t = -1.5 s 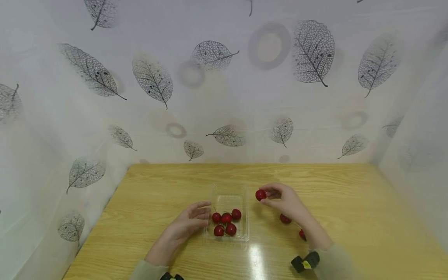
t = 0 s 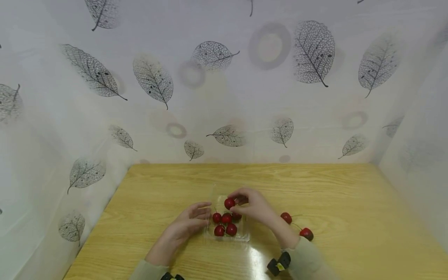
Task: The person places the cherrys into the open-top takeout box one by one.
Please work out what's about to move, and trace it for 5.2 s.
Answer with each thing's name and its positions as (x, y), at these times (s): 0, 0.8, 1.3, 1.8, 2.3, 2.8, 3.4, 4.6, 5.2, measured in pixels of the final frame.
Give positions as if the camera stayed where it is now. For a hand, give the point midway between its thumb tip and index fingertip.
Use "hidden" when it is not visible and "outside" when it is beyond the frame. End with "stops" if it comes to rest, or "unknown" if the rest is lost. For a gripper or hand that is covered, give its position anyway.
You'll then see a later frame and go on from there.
red cherry: (230, 204) (223, 207) (223, 208) (220, 206) hidden hidden (232, 197) stops
right hand: (229, 205) (223, 209) (224, 209) (223, 208) (223, 206) (224, 204) (233, 198) (261, 197) (273, 202)

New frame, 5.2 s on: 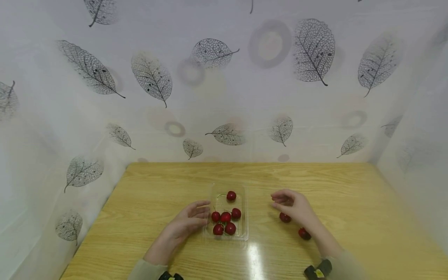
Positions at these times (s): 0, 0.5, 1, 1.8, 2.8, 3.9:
red cherry: (285, 217) (285, 217) (285, 217) (285, 216) (285, 216) (277, 206)
right hand: (272, 201) (280, 206) (285, 210) (285, 218) (284, 217) (276, 208)

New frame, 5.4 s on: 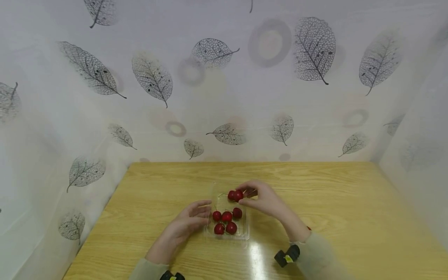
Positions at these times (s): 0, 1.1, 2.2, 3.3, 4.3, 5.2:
red cherry: (238, 196) (225, 205) stops
right hand: (237, 197) (226, 206) (226, 206) (240, 198) (264, 203) (281, 211)

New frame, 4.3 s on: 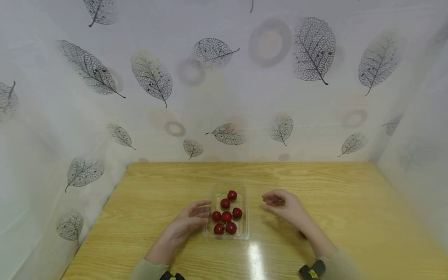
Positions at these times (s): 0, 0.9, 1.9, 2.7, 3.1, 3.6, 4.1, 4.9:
red cherry: (303, 234) (303, 234) (303, 234) (306, 232) (306, 232) (305, 231) (305, 228) (295, 216)
right hand: (264, 203) (281, 210) (302, 217) (304, 230) (304, 233) (304, 233) (304, 230) (293, 218)

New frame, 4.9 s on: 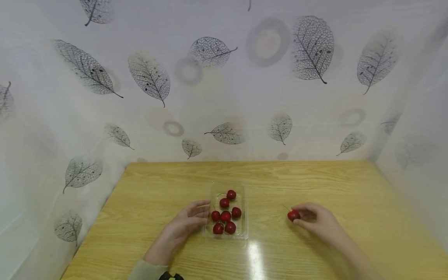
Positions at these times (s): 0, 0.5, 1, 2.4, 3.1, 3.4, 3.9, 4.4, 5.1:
red cherry: (294, 215) (283, 207) (269, 200) (236, 195) (222, 199) (220, 201) (220, 206) stops
right hand: (292, 217) (282, 209) (268, 200) (236, 197) (221, 200) (219, 203) stops

